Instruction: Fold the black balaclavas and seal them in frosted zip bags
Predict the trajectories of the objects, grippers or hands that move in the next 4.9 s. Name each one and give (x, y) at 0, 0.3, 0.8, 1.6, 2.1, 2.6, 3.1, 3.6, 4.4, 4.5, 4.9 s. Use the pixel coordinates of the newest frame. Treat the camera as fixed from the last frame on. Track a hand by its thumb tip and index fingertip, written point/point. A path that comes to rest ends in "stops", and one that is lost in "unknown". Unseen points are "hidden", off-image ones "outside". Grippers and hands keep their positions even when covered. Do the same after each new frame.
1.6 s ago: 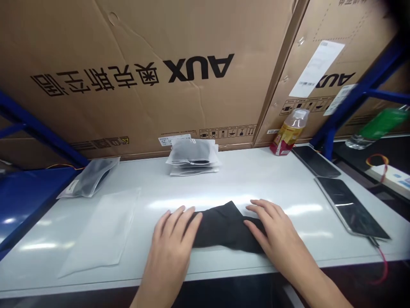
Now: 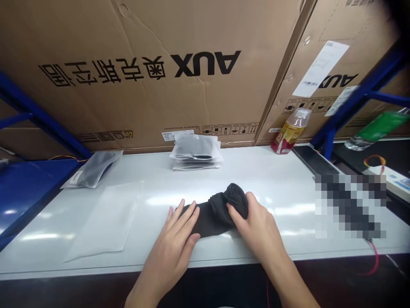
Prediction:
black balaclava: (215, 214) (199, 216) (199, 225) (208, 221) (200, 231) (200, 231) (200, 231) (196, 230) (202, 230) (199, 228) (193, 227)
frosted zip bag: (106, 219) (106, 219) (106, 219) (106, 219) (114, 215) (163, 208) (182, 226) (161, 204) (183, 216) stops
left hand: (195, 235)/(200, 208) (178, 223)/(181, 198) (195, 220)/(200, 194) (212, 220)/(211, 196) (131, 211)/(120, 212) (162, 220)/(166, 223) (186, 230)/(188, 240) (149, 214)/(153, 214) (185, 210)/(189, 210) (182, 209)/(186, 208) (185, 211)/(190, 202)
right hand: (234, 204)/(245, 212) (197, 233)/(200, 223) (210, 217)/(201, 197) (239, 203)/(230, 188) (249, 204)/(238, 200) (177, 219)/(178, 229) (184, 215)/(194, 229) (195, 222)/(197, 208) (219, 241)/(195, 213) (219, 240)/(194, 213) (198, 231)/(185, 217)

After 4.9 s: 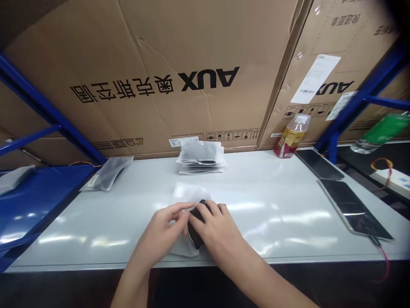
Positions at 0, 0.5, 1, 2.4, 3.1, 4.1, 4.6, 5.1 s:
black balaclava: (198, 224) (195, 217) (190, 216) (182, 203) (175, 210) (184, 200) (178, 212) (190, 216)
frosted zip bag: (188, 216) (187, 219) (182, 211) (180, 208) (174, 216) (184, 203) (177, 217) (189, 219)
left hand: (191, 210)/(196, 203) (194, 228)/(189, 199) (192, 230)/(194, 211) (189, 208)/(199, 194) (174, 242)/(182, 219) (163, 238)/(174, 229) (151, 253)/(161, 242) (184, 223)/(189, 201)
right hand: (203, 231)/(191, 217) (200, 239)/(188, 211) (201, 224)/(193, 211) (221, 207)/(217, 205) (194, 201)/(191, 207) (176, 236)/(180, 243) (226, 201)/(225, 208) (189, 228)/(190, 204)

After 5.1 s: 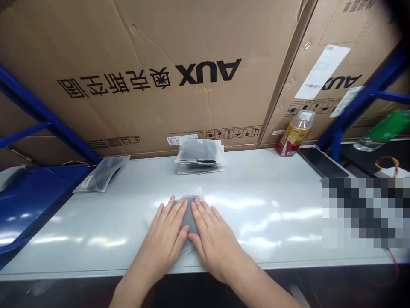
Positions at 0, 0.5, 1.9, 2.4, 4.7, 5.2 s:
black balaclava: (190, 219) (199, 241) (196, 150) (196, 150) (229, 218) (218, 207)
frosted zip bag: (188, 222) (199, 247) (196, 151) (196, 151) hidden (117, 224)
left hand: (184, 227)/(189, 203) (186, 264)/(204, 237) (208, 235)/(207, 208) (213, 233)/(216, 208) unknown
right hand: (189, 233)/(190, 206) (256, 219)/(250, 205) (224, 235)/(217, 210) (219, 234)/(214, 208) (238, 230)/(234, 206) (265, 206)/(267, 201)

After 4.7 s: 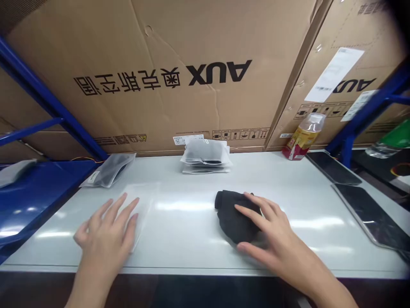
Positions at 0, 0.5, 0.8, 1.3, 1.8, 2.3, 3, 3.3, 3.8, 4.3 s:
black balaclava: (237, 216) (226, 204) (220, 213) (240, 232) (236, 244) stops
frosted zip bag: (205, 151) (205, 151) (205, 151) (205, 151) (205, 151) (203, 155) (205, 213) (207, 210) (206, 210) (211, 214)
black balaclava: (206, 152) (206, 152) (206, 152) (206, 152) (206, 152) (200, 158) (206, 217) (209, 214) (208, 214) (212, 219)
right hand: (245, 230)/(240, 205) (273, 207)/(275, 202) (260, 224)/(245, 203) (284, 252)/(269, 233) (244, 180)/(239, 174) (223, 155)/(212, 155) (227, 222)/(223, 223) (238, 214)/(230, 217) (252, 211)/(245, 214) (244, 224)/(239, 228)

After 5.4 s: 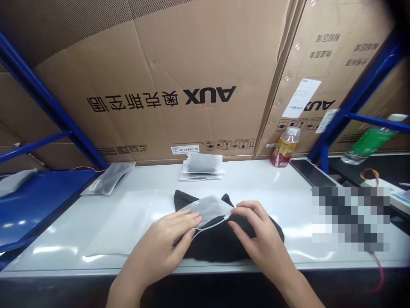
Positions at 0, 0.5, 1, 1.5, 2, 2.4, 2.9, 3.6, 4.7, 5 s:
left hand: (192, 231)/(207, 220) (199, 224)/(206, 224) (203, 222)/(208, 225) (195, 213)/(201, 208) (200, 214)/(215, 210) (205, 212)/(217, 210) (214, 215)/(218, 222) (214, 219)/(222, 219) (213, 228)/(222, 226) (211, 226)/(218, 223)
right hand: (234, 223)/(231, 216) (221, 223)/(224, 230) (210, 220)/(216, 237) (219, 229)/(229, 244) (227, 210)/(222, 212) (227, 213)/(225, 214) (228, 218)/(226, 220) (230, 217)/(228, 221) (230, 225)/(227, 228) (226, 226)/(217, 225)

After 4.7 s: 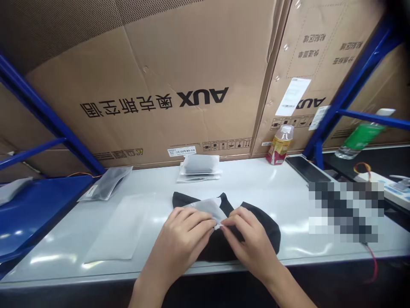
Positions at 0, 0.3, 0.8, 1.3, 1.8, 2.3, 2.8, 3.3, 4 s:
frosted zip bag: (205, 211) (201, 211) (200, 214) (199, 213) (198, 214) (198, 215) (197, 214) (201, 221) (211, 228)
black balaclava: (204, 214) (201, 214) (199, 215) (198, 216) (197, 216) (198, 217) (196, 217) (201, 229) (212, 233)
left hand: (209, 228)/(218, 226) (207, 227)/(214, 224) (202, 225)/(210, 228) (207, 228)/(212, 229) (208, 229)/(210, 233) (206, 232)/(213, 233) (208, 232)/(212, 234) (198, 231)/(204, 232) (207, 212)/(209, 204)
right hand: (226, 225)/(224, 228) (222, 226)/(213, 225) (219, 227)/(213, 230) (223, 227)/(213, 231) (219, 232)/(213, 231) (218, 233)/(213, 230) (220, 232)/(217, 234) (232, 235)/(227, 233) (219, 242)/(225, 248)

